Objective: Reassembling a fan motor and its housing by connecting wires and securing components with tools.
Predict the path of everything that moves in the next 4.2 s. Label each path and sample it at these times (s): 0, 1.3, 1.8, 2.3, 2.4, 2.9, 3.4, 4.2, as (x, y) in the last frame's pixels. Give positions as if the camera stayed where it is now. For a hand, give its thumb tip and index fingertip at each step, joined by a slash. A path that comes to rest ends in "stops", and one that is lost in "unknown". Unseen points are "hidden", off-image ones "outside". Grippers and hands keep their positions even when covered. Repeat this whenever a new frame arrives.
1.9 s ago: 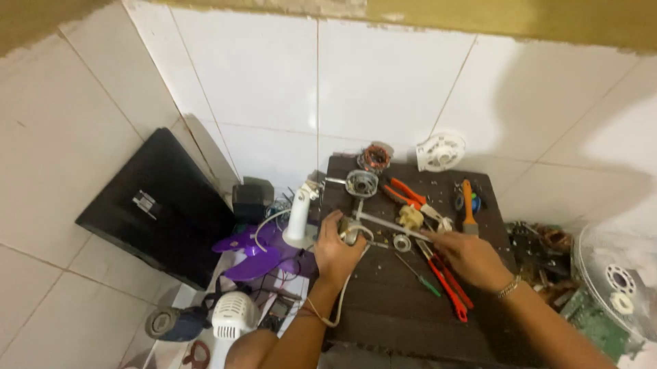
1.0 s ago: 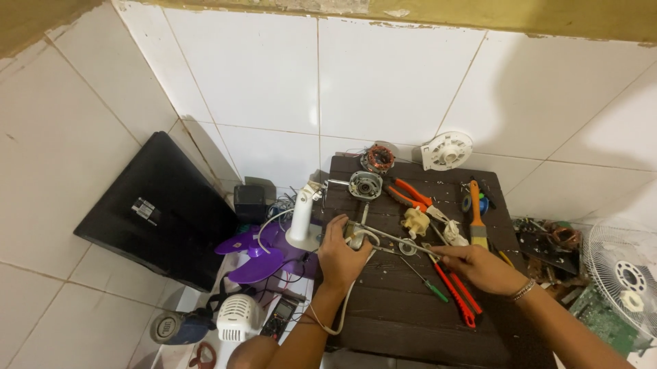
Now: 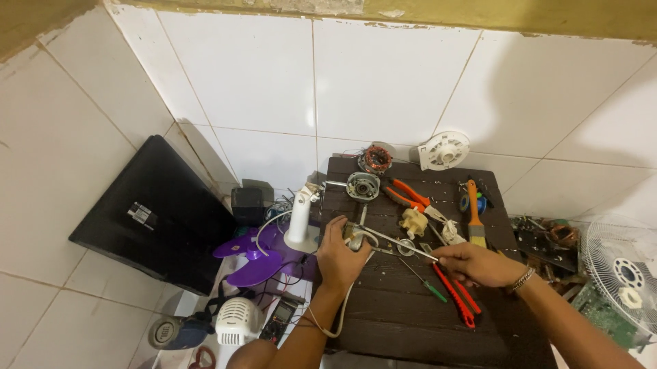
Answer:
long screwdriver with brown handle: (429, 256) (438, 238) (438, 235) (436, 238) (435, 235) (497, 236) (635, 297) outside
left hand: (364, 239)/(346, 218) (366, 238)/(346, 218) (367, 239)/(348, 219) (368, 240)/(348, 219) (369, 241)/(348, 219) (371, 238)/(343, 216) (369, 302)/(348, 276) (432, 185)/(398, 185)
right hand: (447, 260)/(429, 264) (404, 240)/(413, 232) (400, 228)/(407, 230) (394, 228)/(399, 230) (392, 229)/(400, 231) (465, 204)/(463, 204) (643, 271)/(626, 283) outside

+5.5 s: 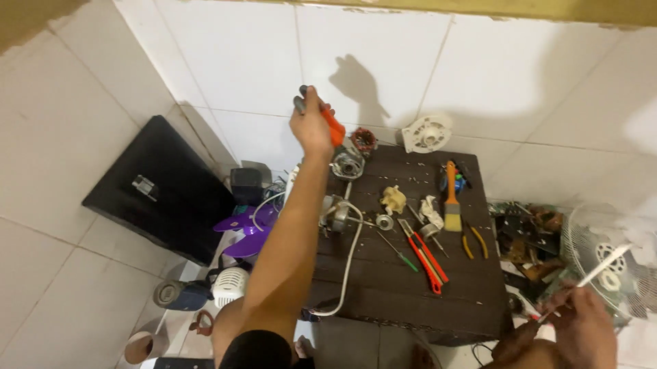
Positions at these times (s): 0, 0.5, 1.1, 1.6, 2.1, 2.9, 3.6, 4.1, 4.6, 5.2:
long screwdriver with brown handle: (565, 297) (421, 223) (411, 226) (407, 221) (404, 218) (401, 216) (402, 215) (407, 222) (507, 270) (567, 334)
orange-handled pliers: (331, 125) (315, 143) (324, 157) (324, 158) (323, 159) (322, 162) (323, 159) (328, 160) stops
left hand: (308, 90)/(320, 99) (318, 125)/(322, 118) (328, 143)/(335, 136) (330, 143)/(331, 137) (328, 137)/(327, 140) (321, 147)/(329, 158) (325, 150)/(331, 157) (330, 148)/(324, 151) (332, 146)/(329, 137) (339, 159)/(332, 136)
right hand: (581, 288)/(565, 281) (398, 220)/(391, 210) (391, 221)/(383, 214) (386, 221)/(378, 214) (383, 217)/(377, 211) (377, 214)/(375, 212) (365, 210)/(376, 224) (357, 211)/(368, 228) (483, 210)/(471, 214) (556, 314)/(562, 312)

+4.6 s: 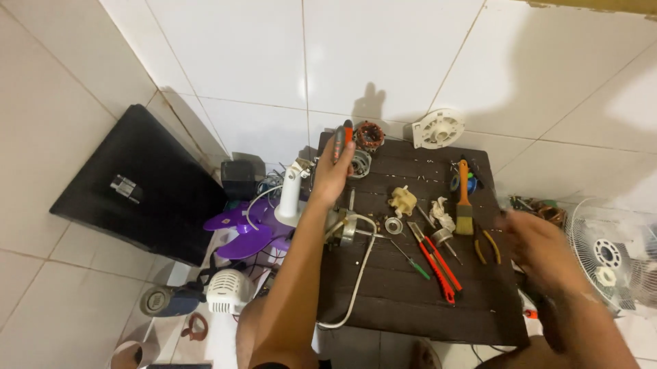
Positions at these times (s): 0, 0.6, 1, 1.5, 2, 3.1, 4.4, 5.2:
long screwdriver with brown handle: (539, 282) (596, 347) (585, 320) (425, 238) (425, 236) (427, 235) (440, 234) (440, 238)
left hand: (352, 143)/(345, 131) (357, 158)/(349, 131) (355, 158)/(346, 129) (356, 155)/(349, 132) (357, 161)/(352, 135) (360, 163)/(355, 136) (364, 167)/(357, 135) (361, 169)/(357, 139)
right hand: (513, 217)/(499, 220) (585, 326)/(590, 323) (565, 331)/(586, 294) (464, 262)/(453, 242) (461, 258)/(449, 235) (490, 243)/(483, 235) (492, 239)/(486, 232) (493, 231)/(478, 237)

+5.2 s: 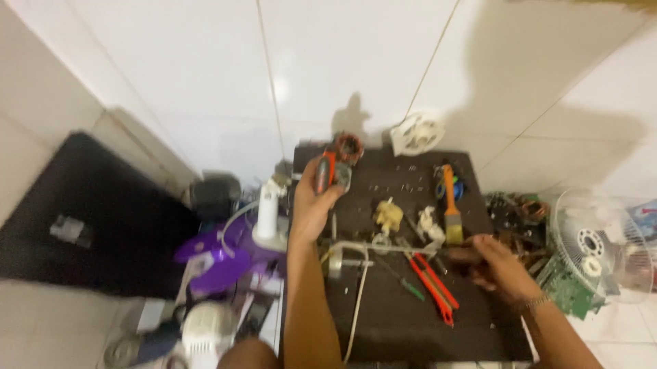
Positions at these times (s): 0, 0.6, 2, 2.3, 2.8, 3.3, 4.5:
long screwdriver with brown handle: (426, 251) (420, 242) (431, 229) (424, 230) stops
orange-handled pliers: (324, 180) (323, 179) (412, 252) (414, 271) (402, 242) (402, 259) (402, 259)
fan motor with white cable: (331, 260) (331, 260) (331, 260) (331, 260) (324, 249) (321, 249) (322, 240)
orange-handled paintbrush: (451, 205) (451, 205) (451, 205) (451, 205) (451, 205) (451, 205) (433, 199)
left hand: (338, 192)/(330, 159) (332, 183)/(328, 161) (420, 251)/(401, 218) (418, 250)/(375, 223) (338, 263)/(310, 220) (334, 257)/(304, 219) (331, 249)/(308, 210)
right hand: (478, 240)/(464, 247) (472, 233)/(457, 243) (453, 274)/(458, 257) (434, 273)/(416, 263) (409, 268)/(421, 241) (361, 259)/(367, 263) (426, 218)/(438, 195)

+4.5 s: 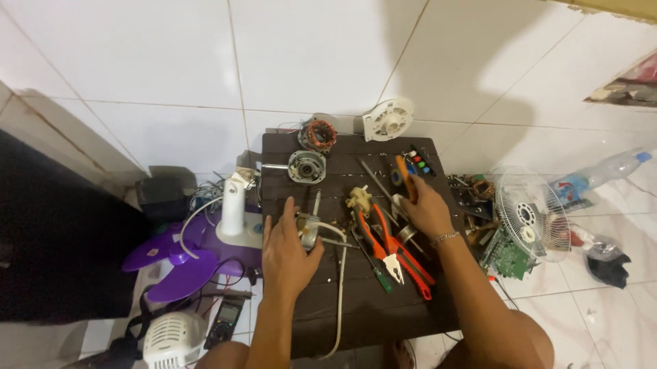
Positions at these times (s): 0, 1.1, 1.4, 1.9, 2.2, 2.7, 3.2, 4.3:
fan motor with white cable: (306, 232) (301, 235) (291, 227) (306, 219) (291, 216) (289, 234) (306, 255) (311, 259)
orange-handled paintbrush: (409, 182) (388, 192) stops
left hand: (315, 240)/(289, 200) (319, 253)/(278, 226) (311, 240)/(261, 214) (325, 229)/(288, 198) (311, 220)/(253, 206) (307, 246)/(264, 227) (327, 261)/(287, 255) (358, 276)/(358, 263)
right hand: (402, 201)/(411, 178) (429, 201)/(430, 188) (437, 233)/(431, 225) (419, 254)/(416, 245) (379, 256)/(376, 250) (342, 281)/(342, 274) (363, 261)/(364, 253) (358, 260)/(353, 254)

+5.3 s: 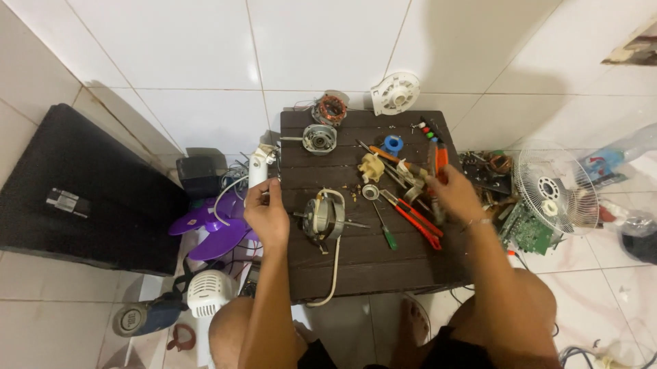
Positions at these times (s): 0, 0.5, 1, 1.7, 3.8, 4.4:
metal motor housing with shaft: (319, 138) (319, 138) (319, 138) (309, 135) (446, 169) hidden
small metal rotor with shaft: (413, 194) (413, 194) (431, 177) hidden hidden hidden
left hand: (275, 181)/(275, 182) (275, 181)/(274, 184) (264, 182)/(263, 186) (163, 192)/(172, 195) unknown
right hand: (425, 180)/(437, 180) (412, 182)/(420, 179) (429, 177)/(435, 170) (309, 143)/(310, 125) (444, 168)/(448, 159) (427, 177)/(427, 166)

